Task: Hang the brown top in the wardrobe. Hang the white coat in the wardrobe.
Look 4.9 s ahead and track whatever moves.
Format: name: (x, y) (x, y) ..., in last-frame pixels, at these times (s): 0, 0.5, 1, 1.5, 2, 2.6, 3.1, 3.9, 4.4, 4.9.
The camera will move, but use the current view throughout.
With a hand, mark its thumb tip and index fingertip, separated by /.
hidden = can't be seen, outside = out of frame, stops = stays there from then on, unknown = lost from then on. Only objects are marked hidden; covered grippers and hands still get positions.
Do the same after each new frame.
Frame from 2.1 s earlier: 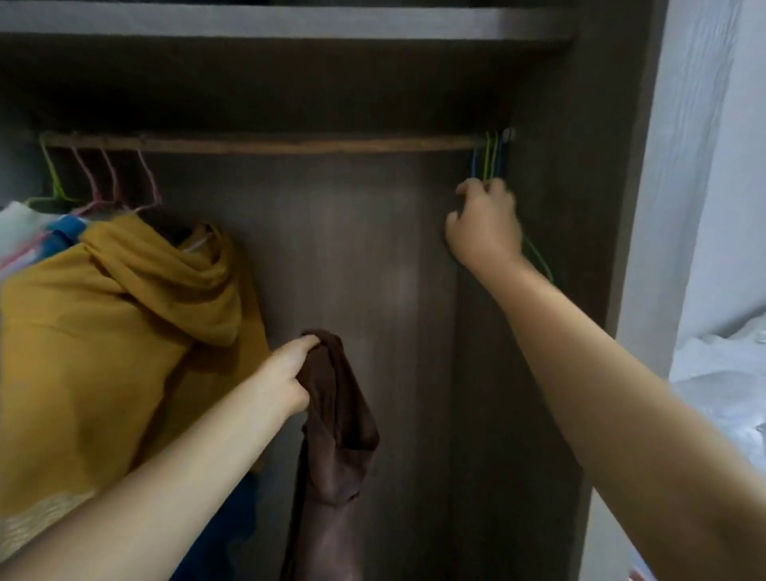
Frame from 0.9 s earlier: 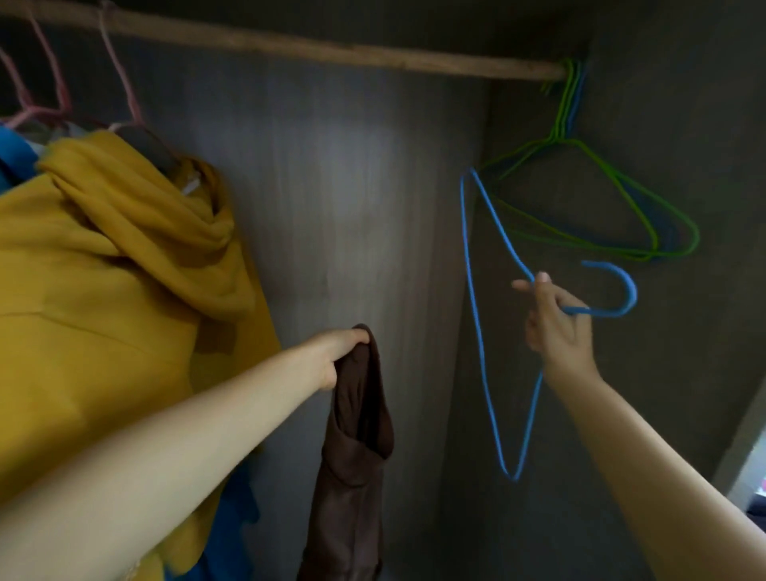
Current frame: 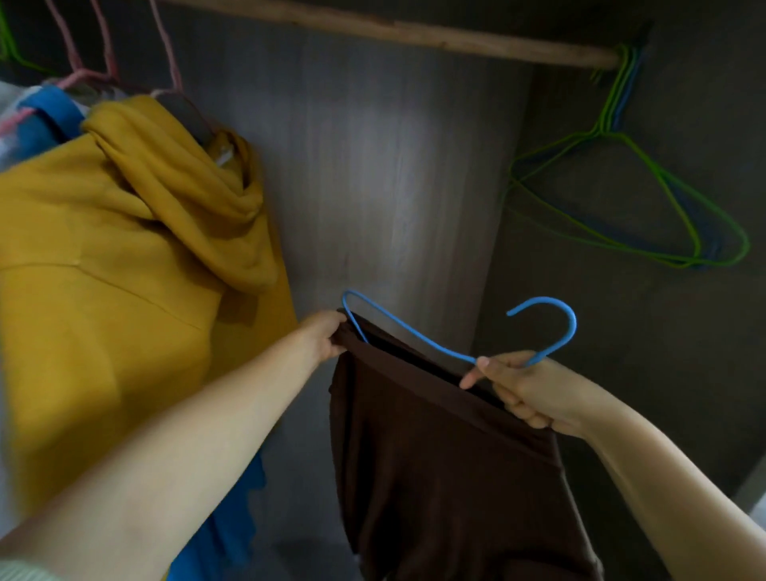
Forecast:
brown top: (449, 479) (445, 470) (426, 415) (330, 329) (250, 309) (229, 281) stops
blue hanger: (473, 357) (482, 348) (414, 234) (269, 66) (220, 60) (219, 67) stops
left hand: (343, 324)/(350, 321) (376, 313)/(375, 311) (447, 302)/(438, 287) (281, 190)/(286, 144) (206, 173)/(231, 156) (390, 236)/(399, 188) outside outside outside outside
right hand: (479, 356)/(464, 385) (474, 349)/(468, 376) (404, 263)/(397, 254) (261, 125)/(274, 96) (194, 105)/(234, 89) (426, 237)/(446, 198) outside unknown

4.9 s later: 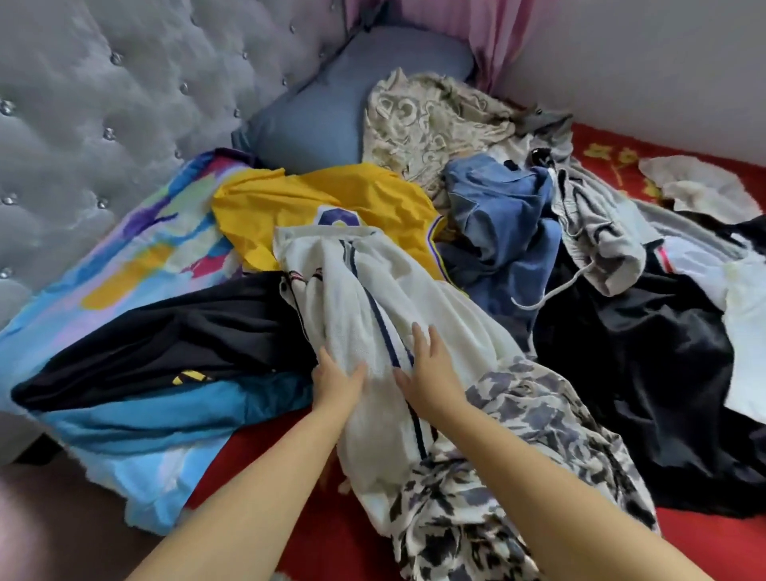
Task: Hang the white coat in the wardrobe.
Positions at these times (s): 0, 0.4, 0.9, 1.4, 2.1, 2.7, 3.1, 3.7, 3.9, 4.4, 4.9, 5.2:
white coat with navy stripes: (383, 341) (370, 333) (290, 445) hidden hidden hidden hidden hidden hidden hidden hidden hidden
left hand: (363, 358)/(327, 345) (340, 358)/(341, 347) (45, 409)/(30, 486) unknown
right hand: (396, 365)/(416, 323) (376, 373)/(361, 369) (370, 202)/(262, 290) unknown

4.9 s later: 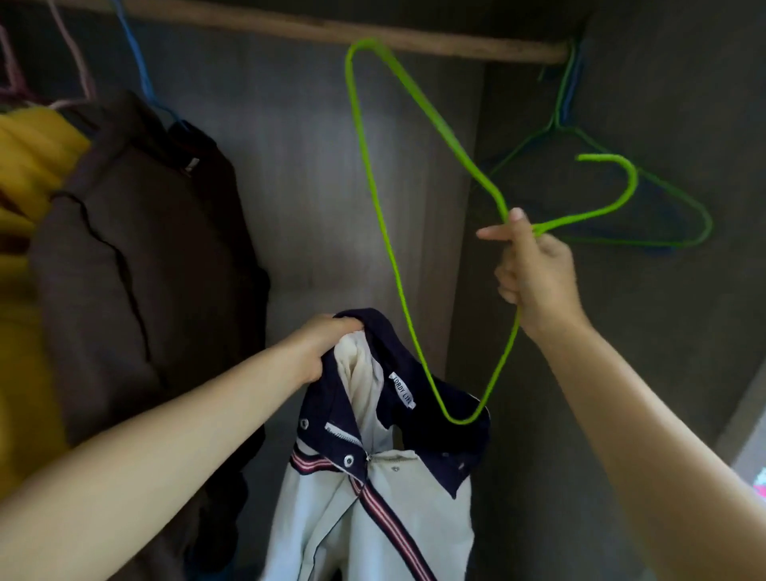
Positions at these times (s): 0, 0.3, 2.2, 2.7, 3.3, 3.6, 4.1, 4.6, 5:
white coat with navy stripes: (377, 479) (364, 496) (502, 547) (439, 451) (268, 304) (242, 324) (193, 332) (172, 389) (172, 389)
lime green hanger: (461, 234) (436, 286) (481, 405) (388, 274) (168, 19) (174, 81) (16, 65) outside hidden
left hand: (364, 329)/(365, 333) (374, 338)/(373, 345) (390, 342)/(411, 332) (393, 316)/(397, 331) (238, 157)/(223, 152) (203, 203)/(209, 192) (80, 195)/(62, 174) (113, 167)/(40, 35) (524, 423)/(539, 331)
right hand: (513, 207)/(482, 234) (489, 306)/(455, 292) (461, 403)/(435, 406) (392, 276)/(386, 280) (203, 61)/(200, 43) (208, 118)/(204, 119) (74, 96)/(82, 115) (164, 96)/(190, 77) (554, 383)/(544, 331)

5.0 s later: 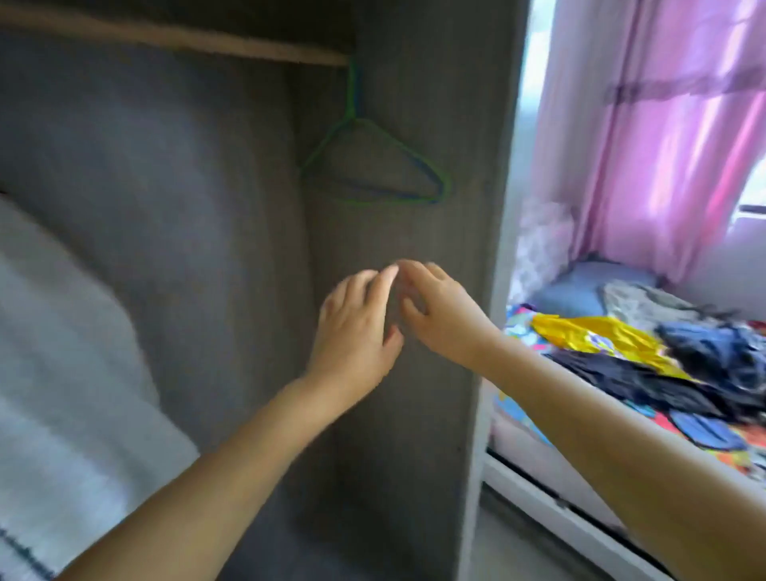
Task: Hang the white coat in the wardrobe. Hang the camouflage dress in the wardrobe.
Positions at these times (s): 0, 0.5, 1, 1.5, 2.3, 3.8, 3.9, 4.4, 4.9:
camouflage dress: hidden outside outside outside outside outside outside (706, 416) outside
left hand: (396, 330)/(391, 267) outside outside outside outside (752, 451)/(713, 401) (728, 459)/(720, 451) (685, 371)/(704, 376) (702, 358)/(733, 360)
right hand: (408, 299)/(395, 268) outside outside outside outside (750, 283)/outside (734, 256)/outside (662, 298)/(649, 297) outside/(746, 281)

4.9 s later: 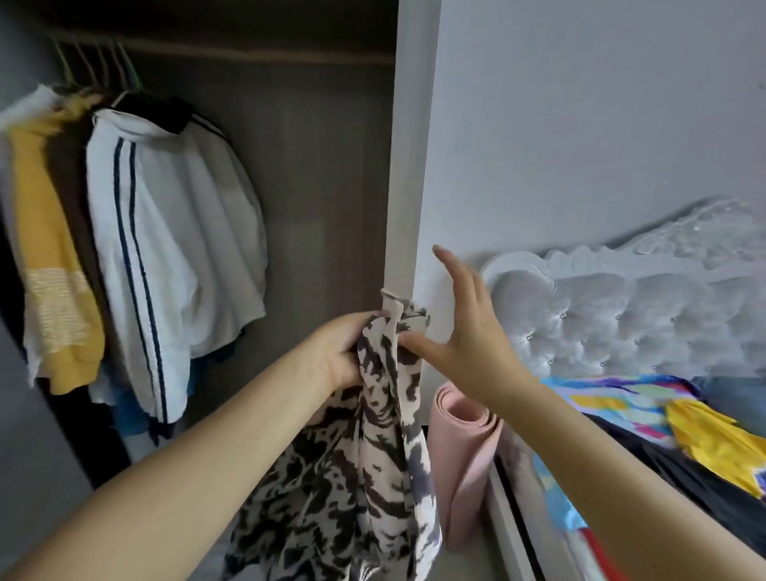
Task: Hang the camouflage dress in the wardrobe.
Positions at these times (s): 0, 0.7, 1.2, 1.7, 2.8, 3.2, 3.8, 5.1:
camouflage dress: (359, 461) (377, 434) (371, 394) (275, 332) (257, 250) (243, 279) (204, 277) (243, 304)
green hanger: hidden hidden hidden (366, 138) (367, 122) (295, 197) (189, 189) (217, 215)
left hand: (406, 325)/(419, 333) (369, 368)/(340, 335) (249, 343)/(258, 345) (230, 256)/(233, 258) (261, 171)/(268, 186) (257, 195)/(258, 210) (223, 181)/(220, 194) (218, 231)/(227, 238)
right hand: (399, 332)/(421, 257) (349, 241)/(351, 263) (410, 233)/(398, 247) (341, 242)/(337, 252) (395, 110)/(399, 109) (326, 184)/(328, 182) (253, 204)/(239, 202) (242, 238)/(236, 245)

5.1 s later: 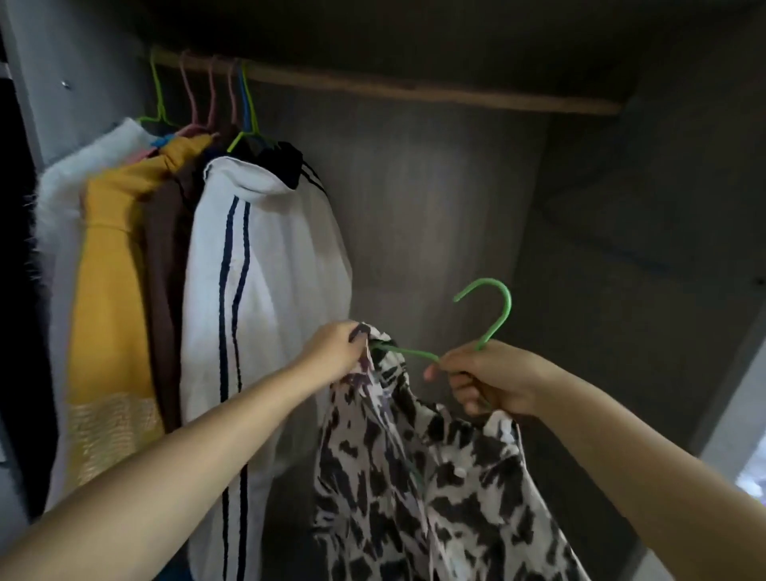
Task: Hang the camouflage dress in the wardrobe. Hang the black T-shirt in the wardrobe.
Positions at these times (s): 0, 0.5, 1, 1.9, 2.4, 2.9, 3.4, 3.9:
camouflage dress: (437, 479) (401, 374) (343, 282) (297, 276) hidden hidden hidden hidden
green hanger: (461, 353) (419, 210) (320, 92) (299, 126) hidden hidden hidden hidden
left hand: (361, 332)/(368, 341) (457, 281)/(446, 272) (314, 171)/(317, 172) (417, 289)/(434, 262) outside outside outside outside
right hand: (435, 365)/(428, 377) (403, 229)/(395, 217) (299, 144)/(313, 122) (443, 309)/(456, 273) outside outside outside outside

